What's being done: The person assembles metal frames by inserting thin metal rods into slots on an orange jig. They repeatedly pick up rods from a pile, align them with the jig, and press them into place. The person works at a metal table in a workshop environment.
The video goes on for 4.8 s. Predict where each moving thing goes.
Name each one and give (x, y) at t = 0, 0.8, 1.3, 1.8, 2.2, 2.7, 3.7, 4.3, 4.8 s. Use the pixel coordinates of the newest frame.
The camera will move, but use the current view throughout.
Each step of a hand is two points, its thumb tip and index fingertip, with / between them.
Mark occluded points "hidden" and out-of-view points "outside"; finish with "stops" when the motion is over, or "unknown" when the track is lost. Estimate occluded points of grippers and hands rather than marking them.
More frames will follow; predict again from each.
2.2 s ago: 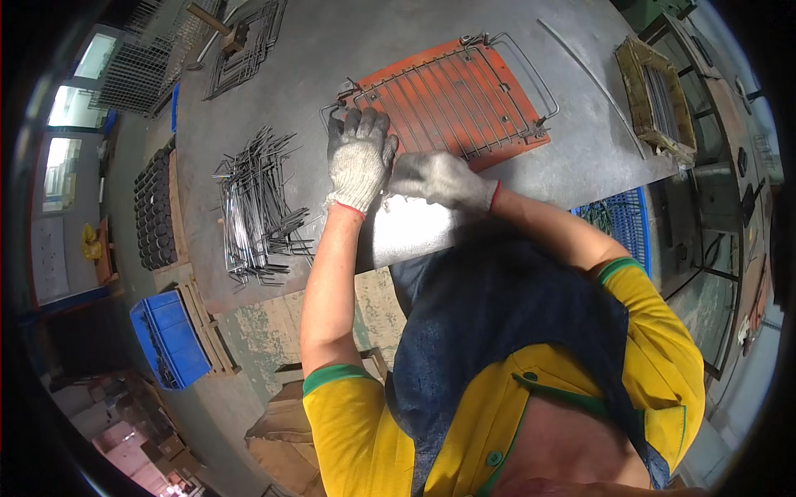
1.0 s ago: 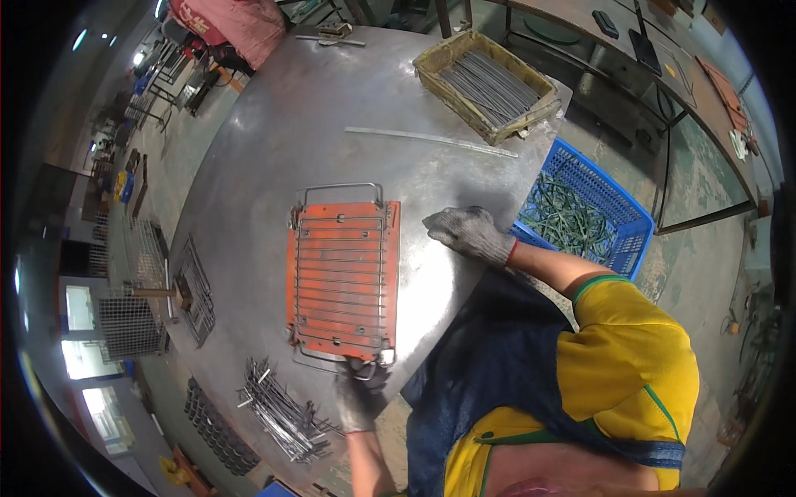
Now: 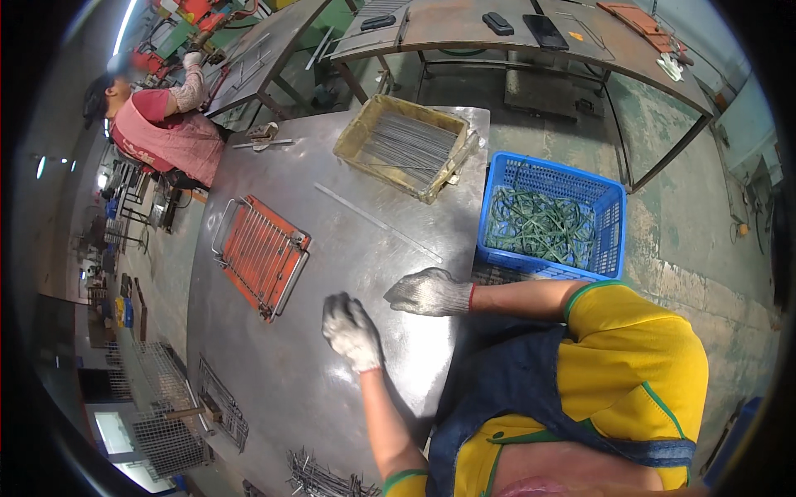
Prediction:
long flat metal strip: (377, 222) (377, 218) (390, 198) stops
left hand: (345, 303)/(343, 300) (352, 332)/(348, 331) (346, 328)/(342, 326) (346, 330)/(340, 327) (354, 332)/(349, 328) (371, 336)/(365, 331) (380, 345)/(377, 341) (383, 346)/(381, 344) (354, 350)/(349, 344)
right hand: (398, 310)/(391, 298) (363, 247)/(365, 229) (374, 229)/(375, 219) (369, 314)/(373, 307) (361, 308)/(364, 300) (363, 304)/(366, 297) stops

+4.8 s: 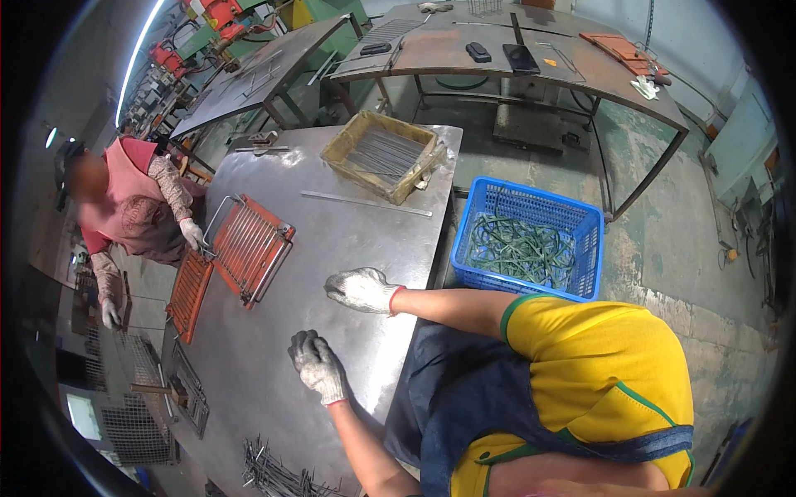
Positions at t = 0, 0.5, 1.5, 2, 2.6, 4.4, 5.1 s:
orange slotted jig with metal handles: (189, 292) (189, 292) (189, 292) (189, 292) (189, 292) (250, 342) (307, 366)
left hand: (318, 341)/(313, 335) (309, 343)/(305, 338) (309, 336)/(307, 334) (309, 336)/(307, 334) (309, 337)/(308, 335) (235, 391)/(243, 391) (310, 433)/(314, 431)
right hand: (333, 296)/(332, 289) (336, 299)/(332, 290) (341, 287)/(343, 279) (343, 288)/(343, 280) (346, 290)/(341, 283) (350, 310)/(350, 303) (382, 172)/(383, 166)

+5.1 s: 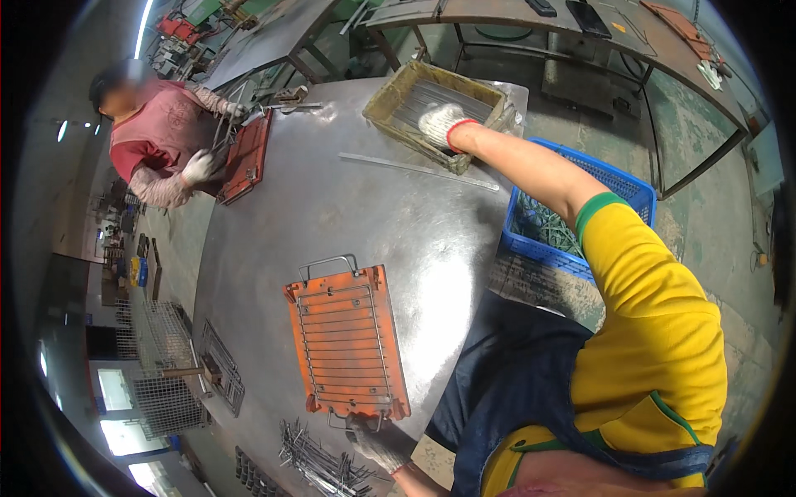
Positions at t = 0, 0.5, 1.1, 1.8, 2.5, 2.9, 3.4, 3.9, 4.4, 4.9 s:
orange slotted jig with metal handles: (347, 343) (360, 356) (367, 335) stops
bundle of straight metal rods: hidden (434, 109) (396, 84) (403, 370) (409, 353) (372, 320) (366, 314) (375, 313) (362, 329) (362, 339)
left hand: (352, 419)/(356, 416) (347, 428)/(350, 428) (336, 411)/(332, 413) (411, 362)/(398, 349) (420, 357)/(408, 347) (350, 316)/(364, 306) (352, 308)/(341, 310) (378, 299)/(357, 286) (380, 326)/(356, 307) (376, 356)/(352, 333)
right hand: (432, 131)/(432, 123) (436, 112)/(435, 111) (386, 95)/(382, 100) (420, 355)/(405, 343) (426, 369)/(412, 354) (417, 351)/(406, 348) (386, 341)/(384, 345) (382, 259)/(371, 238) (386, 262)/(382, 243) (387, 259)/(379, 238)

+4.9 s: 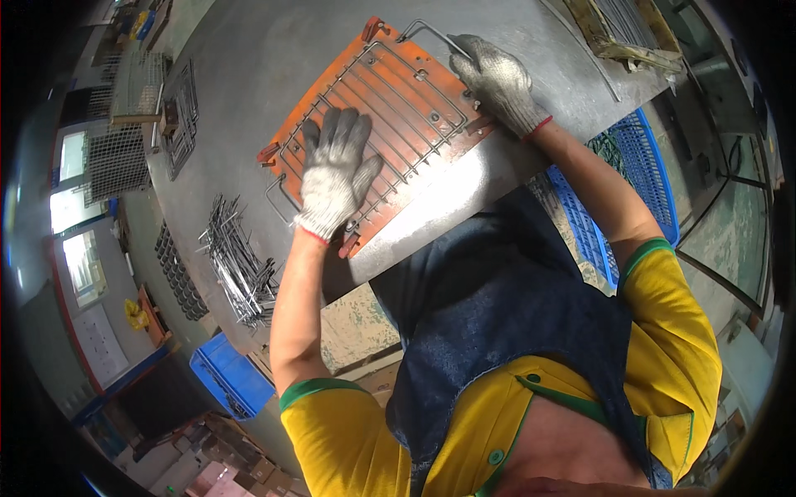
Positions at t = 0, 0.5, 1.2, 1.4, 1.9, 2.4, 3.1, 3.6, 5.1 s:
left hand: (377, 158)/(366, 118) (403, 129)/(376, 105) (411, 127)/(382, 86) (395, 132)/(373, 95) (346, 162)/(333, 138) (367, 186)/(328, 150) (380, 188)/(353, 151) (382, 171)/(359, 146) (370, 161)/(342, 138)
right hand: (454, 68)/(458, 44) (454, 58)/(456, 43) (456, 62)/(459, 50) (454, 62)/(454, 43) (457, 54)/(459, 40) stops

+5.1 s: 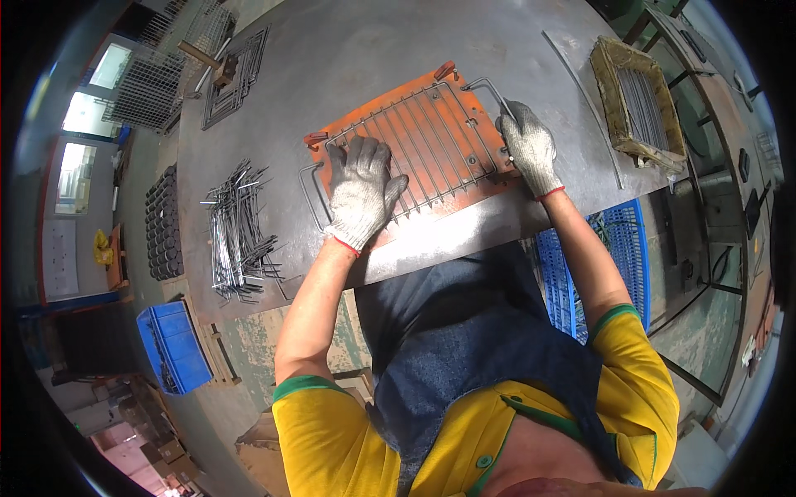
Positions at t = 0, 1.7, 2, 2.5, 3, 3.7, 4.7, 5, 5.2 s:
thin metal rod with bent ends: hidden hidden hidden hidden hidden (208, 216) (467, 141) (467, 136) (458, 135)
left hand: (402, 179)/(386, 151) (374, 179)/(367, 166) (362, 166)/(357, 155) (363, 165)/(361, 147) (357, 156)/(347, 137) (214, 199)/(205, 203) (470, 124)/(458, 111) stops
right hand: (505, 118)/(507, 106) (479, 126)/(479, 130) (382, 184)/(392, 188) (379, 182)/(384, 179) (427, 183)/(414, 160) (455, 208)/(446, 176) (483, 174)/(485, 180) (496, 174)/(512, 151) (499, 167)/(513, 134)

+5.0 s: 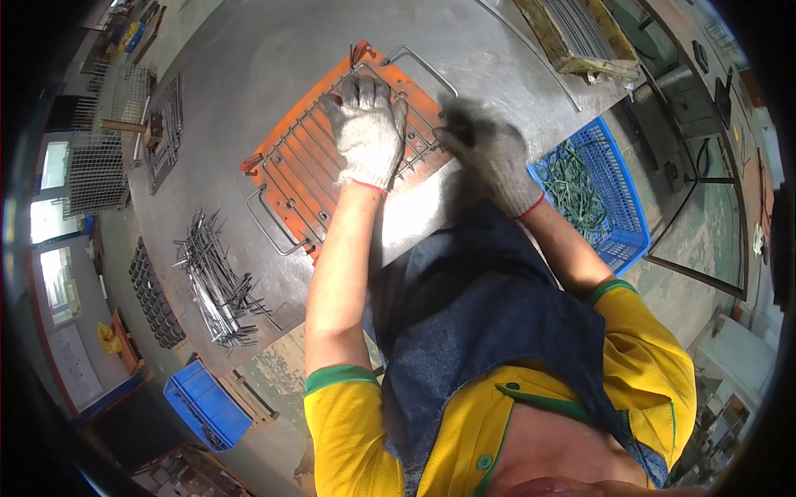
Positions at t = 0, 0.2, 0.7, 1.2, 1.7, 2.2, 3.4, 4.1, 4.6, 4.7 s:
orange slotted jig with metal handles: (348, 149) (348, 149) (348, 149) (348, 149) (348, 149) (348, 149) (358, 111) outside stops
bundle of straight metal rods: (346, 150) (346, 150) (346, 150) (346, 150) (346, 150) (346, 150) (358, 111) outside stops
thin metal rod with bent ends: (396, 109) (385, 112) (398, 101) (398, 101) (398, 101) (398, 101) (378, 39) outside stops
thin metal rod with bent ends: hidden hidden hidden (189, 271) (294, 199) (297, 188) (334, 168) (368, 4) stops
left hand: (400, 98)/(380, 87) (400, 100)/(379, 89) (210, 220)/(205, 224) (189, 260)/(188, 264) (293, 200)/(303, 197) (306, 189)/(293, 175) (329, 200)/(356, 209) (383, 51)/(370, 48) (307, 173)/(297, 165) (308, 171)/(297, 162)
right hand: (439, 138)/(448, 108) (440, 129)/(444, 90) (460, 111)/(455, 90) (493, 80)/(486, 62) (361, 245)/(319, 233) (328, 249)/(326, 234) (424, 144)/(417, 144) (424, 133)/(417, 128) (429, 147)/(415, 123) (429, 148)/(417, 123)

